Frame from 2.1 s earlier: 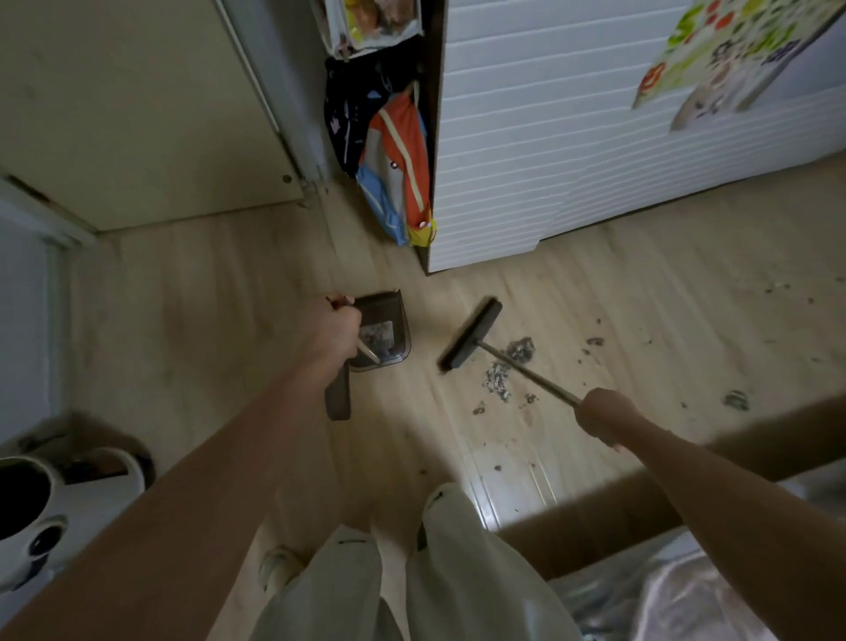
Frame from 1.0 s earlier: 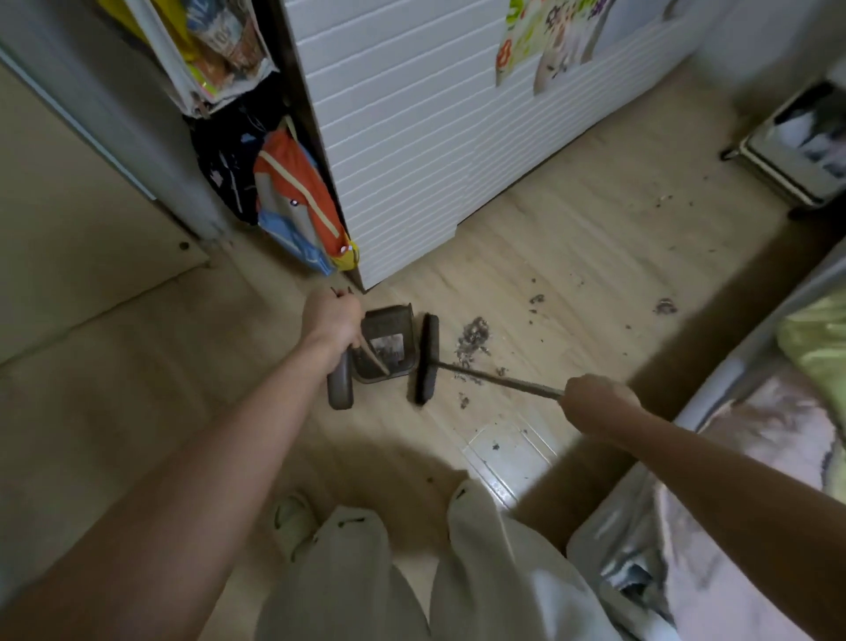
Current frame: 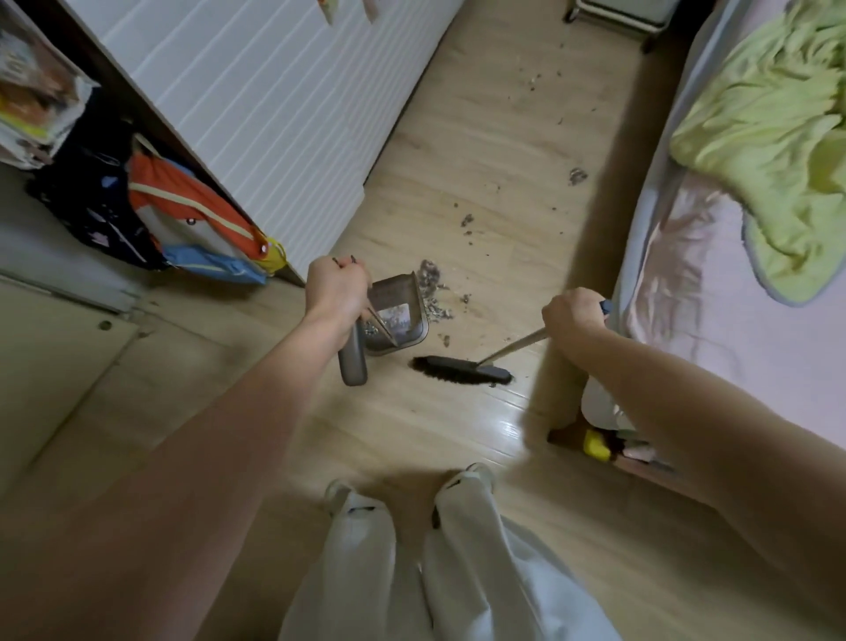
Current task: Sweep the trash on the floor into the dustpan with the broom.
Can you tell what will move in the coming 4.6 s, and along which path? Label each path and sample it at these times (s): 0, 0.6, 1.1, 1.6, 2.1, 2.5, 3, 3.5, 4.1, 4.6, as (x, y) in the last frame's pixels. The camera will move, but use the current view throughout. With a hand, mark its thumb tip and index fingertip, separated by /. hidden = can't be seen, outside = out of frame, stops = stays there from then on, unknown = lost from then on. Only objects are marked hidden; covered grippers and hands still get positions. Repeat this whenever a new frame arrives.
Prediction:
long-handled dark dustpan: (394, 316) (457, 214) (451, 169) (504, 181) (551, 164) (537, 124) (517, 93) (509, 15) (491, 13) (484, 45)
broom with black head: (478, 366) (529, 321) (492, 312) (564, 323) (580, 310) (513, 249) (506, 250) (486, 198) (470, 152) (411, 260)
left hand: (357, 281)/(368, 274) (434, 179)/(448, 169) (445, 139)/(457, 134) (491, 147)/(505, 143) (548, 140)/(551, 145) (539, 135)/(525, 140) (502, 93)/(496, 90) (468, 51)/(459, 46) (443, 45)/(430, 42) (435, 75)/(424, 75)
right hand: (584, 330)/(577, 328) (592, 372)/(592, 383) (467, 368)/(465, 368) (529, 338)/(521, 328) (537, 327)/(528, 331) (485, 303)/(477, 292) (466, 276)/(457, 269) (455, 241)/(446, 236) (442, 199)/(441, 206) (372, 287)/(360, 272)

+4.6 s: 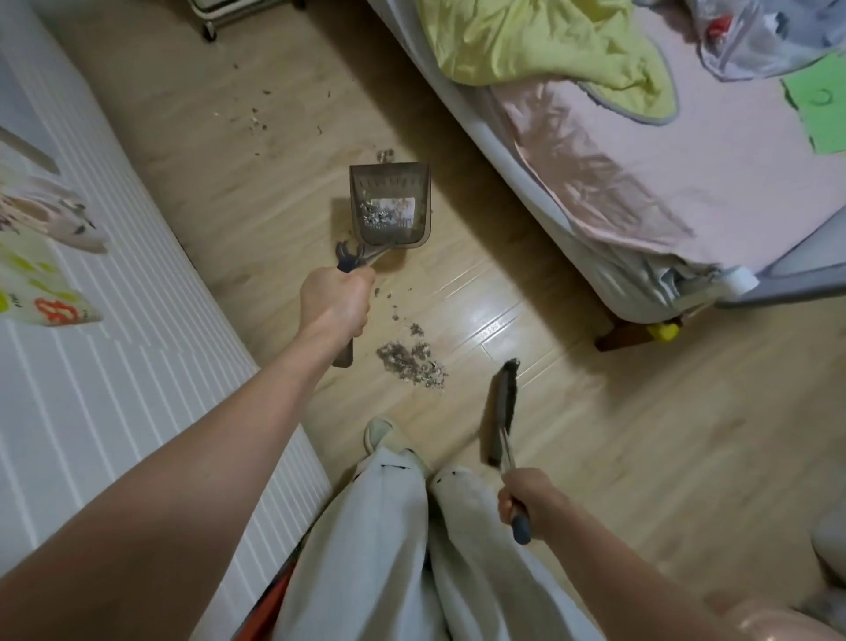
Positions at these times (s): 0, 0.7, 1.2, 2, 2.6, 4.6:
long-handled dark dustpan: (390, 209) (365, 185) (429, 119) (448, 69) (370, 76) (443, 86)
broom with black head: (505, 423) (486, 324) (565, 312) (514, 173) (482, 161) (543, 258)
left hand: (366, 281)/(366, 297) (364, 236)/(368, 255) (422, 171)/(429, 184) (448, 113)/(461, 125) (371, 125)/(382, 138) (470, 116)/(476, 136)
right hand: (515, 487)/(502, 497) (518, 396)/(518, 394) (558, 296)/(561, 287) (551, 227)/(534, 230) (486, 210)/(484, 199) (542, 243)/(537, 245)

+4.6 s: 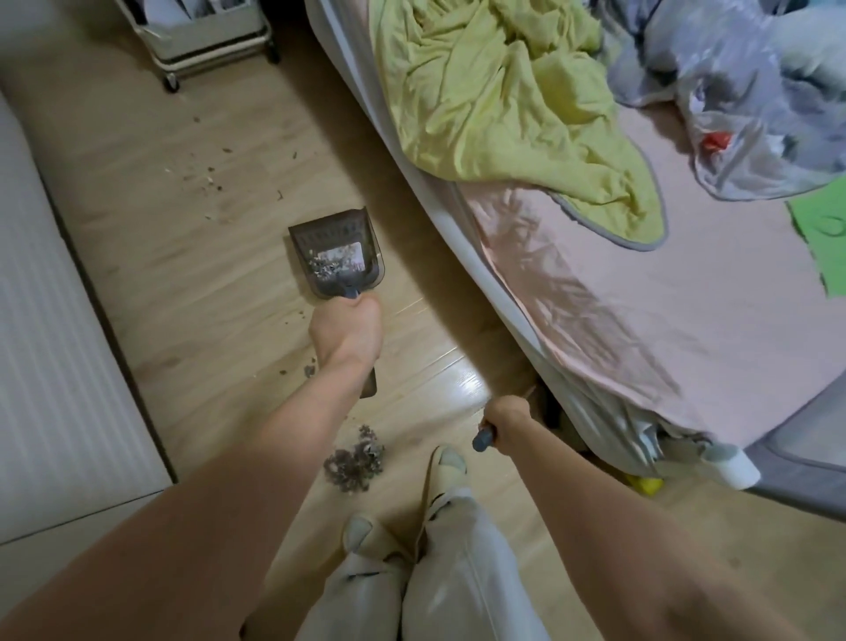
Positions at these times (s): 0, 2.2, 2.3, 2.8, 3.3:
long-handled dark dustpan: (337, 258) (152, 78) (139, 62) (122, 43) (119, 47)
broom with black head: (486, 436) (335, 141) (308, 156) (319, 145) (263, 159)
left hand: (372, 296)/(384, 318) (197, 129)/(218, 157) (187, 117)/(210, 141) (155, 112)/(175, 134) (150, 104)/(171, 126)
right hand: (484, 422)/(482, 411) (347, 195)/(349, 203) (341, 206)/(347, 218) (340, 187)/(343, 197) (341, 199)/(337, 202)

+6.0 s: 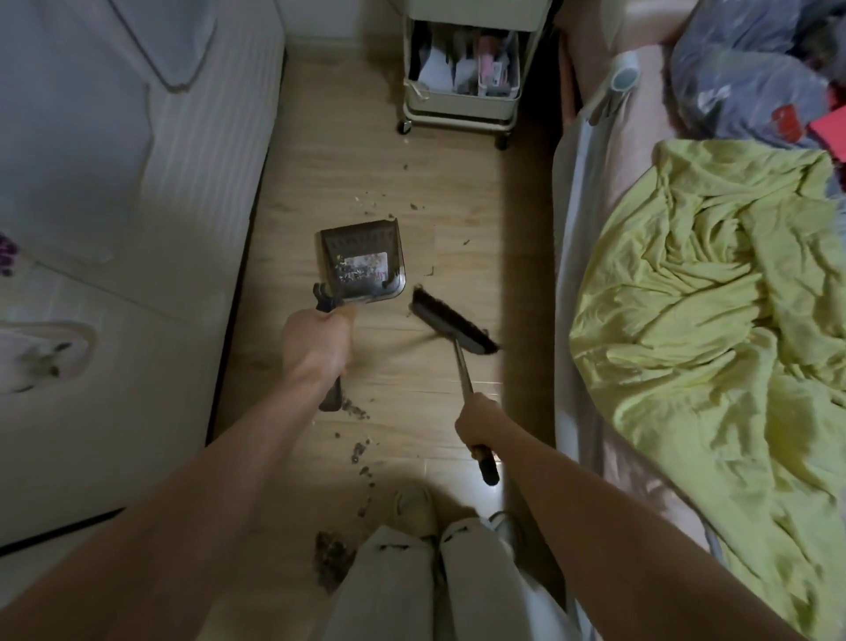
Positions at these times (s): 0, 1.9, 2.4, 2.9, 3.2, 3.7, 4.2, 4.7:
long-handled dark dustpan: (362, 264) (452, 97) (480, 46) (472, 26) outside (409, 9) (367, 40) (323, 96)
broom with black head: (455, 336) hidden (560, 161) (510, 168) (518, 126) (444, 171) (405, 193) (378, 231)
left hand: (348, 309)/(353, 333) (453, 149)/(450, 171) (463, 101)/(466, 106) (452, 84)/(454, 93) (433, 67)/(433, 78) (394, 70)/(395, 84) (349, 108)/(350, 116) (312, 171)/(309, 186)

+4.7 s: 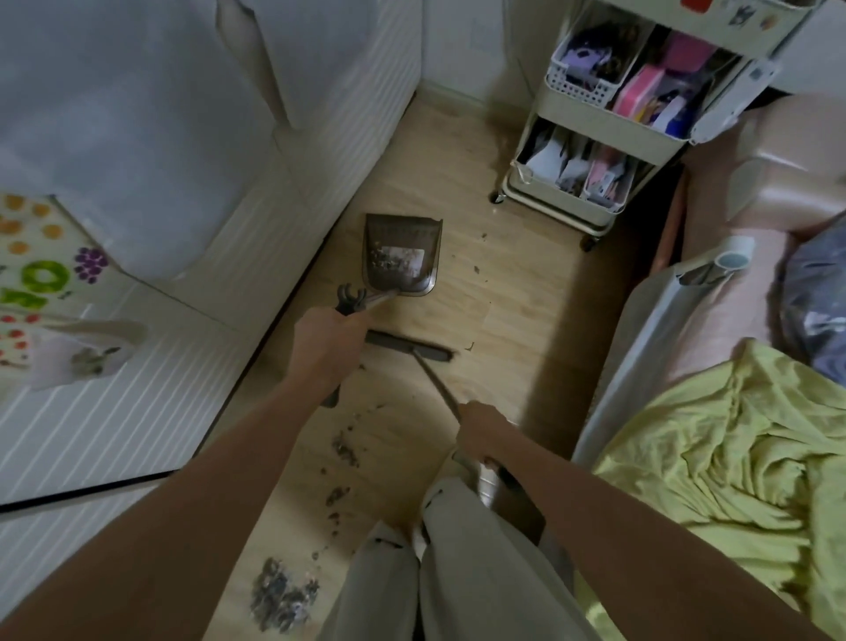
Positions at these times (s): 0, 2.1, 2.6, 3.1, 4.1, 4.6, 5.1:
long-handled dark dustpan: (400, 256) (596, 153) (580, 138) (548, 117) (529, 106) (497, 101) (494, 136)
broom with black head: (416, 353) (658, 257) (615, 252) (610, 217) (530, 220) (500, 206) (489, 263)
left hand: (365, 316)/(355, 339) (576, 192)/(576, 202) (565, 175)/(566, 191) (526, 176)/(529, 189) (504, 163)/(507, 172) (462, 179)/(470, 182) (457, 207)/(458, 216)
right hand: (462, 428)/(461, 424) (592, 280)/(600, 275) (636, 297)/(634, 306) (585, 265)/(591, 251) (572, 262)/(566, 269) (530, 262)/(530, 266) (572, 310)/(557, 314)

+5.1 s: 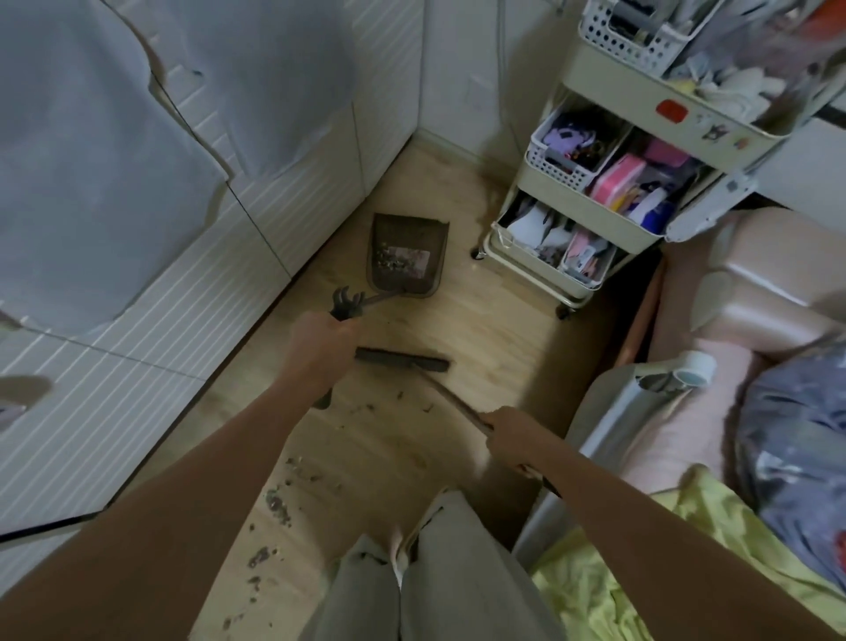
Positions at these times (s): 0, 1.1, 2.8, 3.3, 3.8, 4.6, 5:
long-handled dark dustpan: (406, 258) (283, 375) (541, 240) (540, 240) (539, 240) (381, 257) (290, 283)
broom with black head: (415, 366) (347, 473) (633, 321) (604, 311) (568, 333) (436, 359) (406, 349)
left hand: (359, 327)/(352, 343) (241, 439)/(231, 465) (529, 223)/(528, 233) unknown
right hand: (492, 435)/(481, 431) (385, 568)/(378, 572) (613, 366)/(619, 359) (639, 365)/(646, 362) (615, 381)/(613, 391) (488, 436)/(476, 429) (442, 415)/(437, 411)

